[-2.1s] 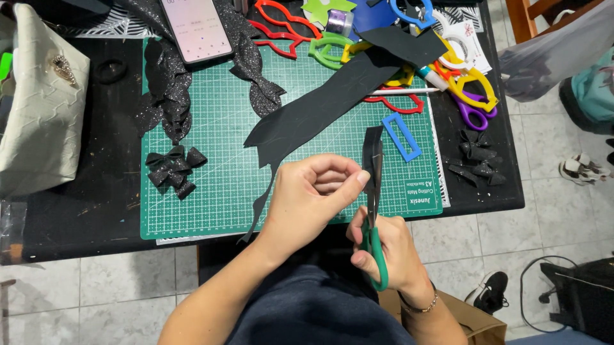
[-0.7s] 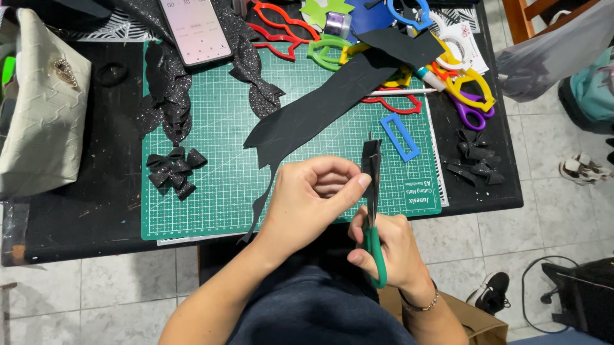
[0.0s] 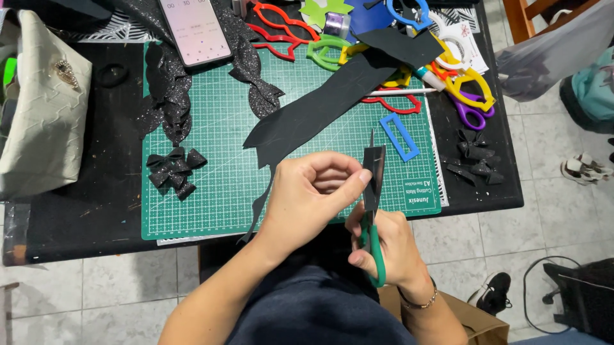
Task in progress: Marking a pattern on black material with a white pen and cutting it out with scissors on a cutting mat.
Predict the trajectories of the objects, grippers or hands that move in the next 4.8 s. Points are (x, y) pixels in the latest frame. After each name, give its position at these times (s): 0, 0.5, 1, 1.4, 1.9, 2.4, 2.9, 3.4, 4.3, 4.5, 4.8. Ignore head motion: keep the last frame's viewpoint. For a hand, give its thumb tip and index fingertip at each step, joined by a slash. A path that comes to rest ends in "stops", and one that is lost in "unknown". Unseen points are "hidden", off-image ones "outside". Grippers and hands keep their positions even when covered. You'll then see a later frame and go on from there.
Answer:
green-handled scissors: (372, 215) (372, 215) (371, 210) (370, 211) (371, 207) (366, 202) (444, 168) (401, 135) (505, 185) (491, 168) (487, 167)
narrow black strip: (371, 175) (370, 180) (369, 188) (367, 189) (368, 194) (363, 188) (328, 188) (319, 215) (325, 213) stops
left hand: (367, 177)/(362, 181) (367, 177)/(361, 181) (367, 174)/(362, 179) (367, 173)/(362, 177) (364, 181)/(364, 180) (359, 174)/(360, 171) (332, 174)/(329, 171) (323, 205)/(320, 200) stops
right hand: (353, 258)/(358, 238) (352, 255)/(360, 246) (353, 258)/(353, 244) (350, 251)/(362, 243) (343, 252)/(356, 235) (338, 233)/(352, 237) (392, 186)/(413, 189) (400, 159)/(408, 154) (490, 188)/(503, 180) (486, 184)/(493, 177) (483, 181)/(494, 180)

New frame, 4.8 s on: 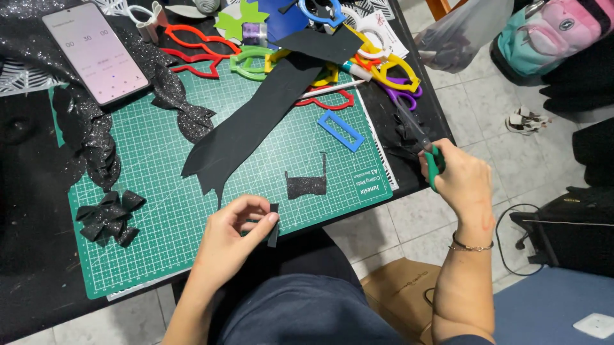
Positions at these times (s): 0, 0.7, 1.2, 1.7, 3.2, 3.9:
green-handled scissors: (425, 144) (413, 15) (334, 76) (421, 143) (385, 194) (352, 174)
narrow black strip: (273, 224) (266, 226) (268, 215) (354, 173) (388, 166) (388, 166)
small black glitter piece: (306, 186) (306, 186) (306, 186) (306, 186) (290, 234) (298, 199)
left hand: (274, 218)/(272, 216) (271, 217)/(268, 218) (281, 201)/(266, 176) (282, 234)/(295, 216) (285, 241)/(286, 235) (294, 205)/(289, 196)
right hand: (424, 157)/(433, 155) (397, 37)/(410, 28) (306, 114)/(321, 99) (380, 160)/(401, 162) (363, 222)/(375, 212) (311, 214)/(334, 205)

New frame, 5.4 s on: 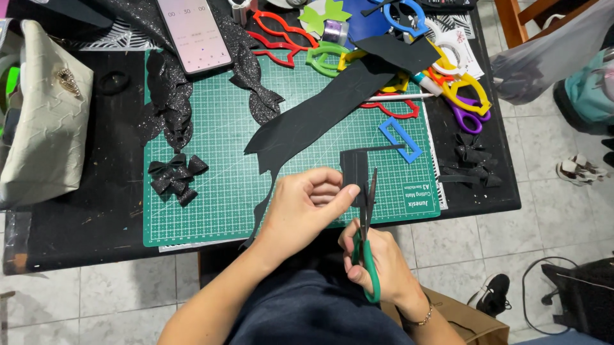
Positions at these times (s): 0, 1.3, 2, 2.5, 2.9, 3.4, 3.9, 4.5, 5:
green-handled scissors: (366, 230) (371, 234) (371, 229) (370, 230) (367, 230) (370, 225) (375, 217) (381, 206) (377, 199)
small black glitter piece: (354, 176) (357, 181) (359, 188) (357, 189) (353, 195) (358, 203) (364, 206) (335, 185) (330, 221)
left hand: (356, 191)/(343, 199) (363, 200)/(348, 211) (366, 194)/(364, 197) (364, 195)/(362, 197) (360, 182)/(359, 182) (365, 190)/(364, 190) (371, 194)/(370, 192) (341, 176)/(344, 174) (332, 229)/(327, 219)
right hand: (352, 270)/(351, 257) (352, 271)/(359, 264) (354, 271)/(359, 258) (349, 268)/(362, 262) (350, 269)/(357, 261) (351, 267)/(360, 257) (354, 261)/(358, 248) (368, 225)/(362, 239) (363, 219)/(370, 203)

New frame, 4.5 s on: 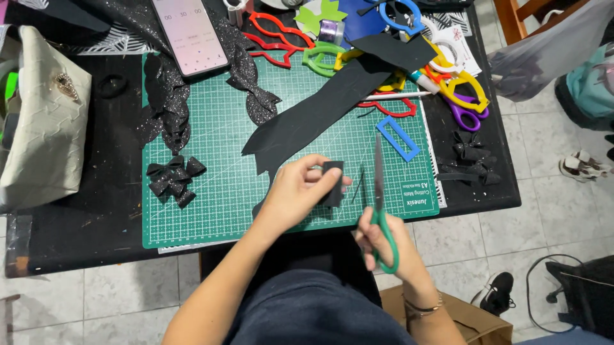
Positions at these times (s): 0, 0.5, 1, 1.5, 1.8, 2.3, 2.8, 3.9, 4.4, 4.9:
green-handled scissors: (379, 203) (374, 196) (383, 172) (355, 126) (359, 126) (344, 173) (342, 180) (378, 162) (407, 158) (355, 221)
small black glitter piece: (333, 182) (328, 218) (312, 222) (292, 226) (285, 238) (287, 245) (282, 241) (332, 178) (353, 161) (347, 146)
left hand: (338, 173)/(341, 171) (330, 226)/(325, 217) (351, 231)/(340, 224) (298, 228)/(298, 232) (291, 243)/(285, 251) (291, 249)/(283, 255) (292, 245)/(287, 246) (327, 188)/(323, 149) (340, 186)/(341, 180) (340, 172)/(338, 174)
right hand: (366, 222)/(361, 236) (361, 216)/(368, 200) (363, 187)/(372, 176) (374, 132)/(365, 137) (367, 150)/(365, 140) (357, 197)/(352, 177) (372, 171)/(354, 173) (354, 187)/(367, 177) (360, 180)/(385, 180) (346, 259)/(341, 248)

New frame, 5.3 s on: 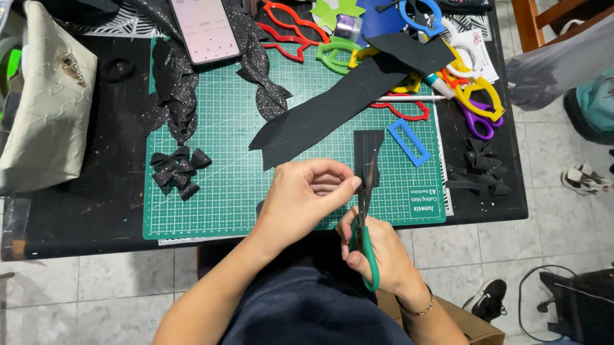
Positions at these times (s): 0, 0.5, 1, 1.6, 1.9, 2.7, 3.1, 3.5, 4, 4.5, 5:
green-handled scissors: (364, 218) (364, 220) (369, 222) (370, 222) (371, 223) (370, 220) (370, 221) (370, 218) (370, 216) (360, 204) (412, 200)
small black glitter piece: (367, 157) (369, 161) (373, 163) (374, 172) (374, 173) (373, 184) (373, 184) (376, 191) (374, 189) (374, 182) (374, 182)
narrow black strip: hidden hidden hidden hidden hidden hidden hidden hidden hidden (356, 195) (375, 202)
left hand: (358, 183)/(355, 186) (360, 185)/(356, 188) (363, 188)/(359, 191) (365, 184)/(361, 185) (365, 184)/(361, 187) (365, 182)/(360, 183) (365, 181)/(359, 185) (366, 181)/(362, 184) (366, 183)/(361, 184) (353, 178)/(351, 174) (373, 198)/(372, 187)
right hand: (351, 256)/(346, 244) (349, 255)/(349, 247) (352, 258)/(355, 251) (354, 261)/(354, 248) (354, 260)/(359, 252) (354, 261)/(356, 248) (352, 259)/(360, 254) (356, 258)/(359, 247) (353, 252)/(360, 250) (340, 230)/(352, 240) (376, 215)/(380, 210)

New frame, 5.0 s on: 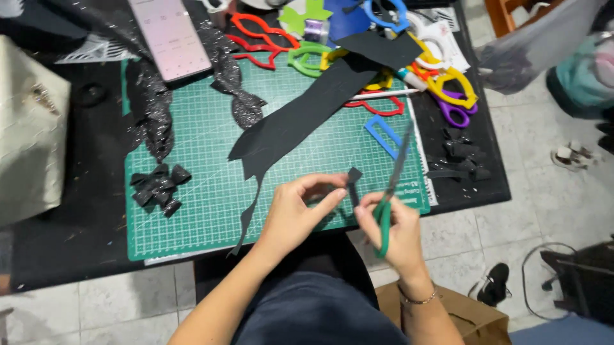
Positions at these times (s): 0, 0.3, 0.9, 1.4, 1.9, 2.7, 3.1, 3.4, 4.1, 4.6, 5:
green-handled scissors: (390, 192) (490, 172) (400, 183) (415, 170) (361, 220) (355, 218) stops
small black glitter piece: (354, 177) (346, 183) (363, 192) (357, 177) (339, 163) (344, 167) (344, 169) (344, 170) (346, 178) (345, 181) (342, 186)
narrow black strip: (354, 197) (462, 168) (440, 172) stops
left hand: (349, 194)/(349, 183) (350, 200)/(339, 174) (345, 197)/(346, 180) (349, 190)/(347, 172) (342, 184)/(339, 186) (345, 188)/(342, 192) (347, 191)/(342, 194) (345, 191)/(342, 192) (346, 186)/(343, 189) (346, 188)/(343, 191) (341, 177)/(337, 175)
right hand: (357, 210)/(361, 205) (464, 171)/(470, 171) (368, 197)/(381, 191) (367, 192)/(389, 191) (350, 259)/(349, 247) (340, 258)/(343, 246) (341, 260)/(347, 249) (340, 259)/(349, 251) (339, 262)/(347, 249) (336, 257)/(348, 253) (336, 260)/(348, 256)

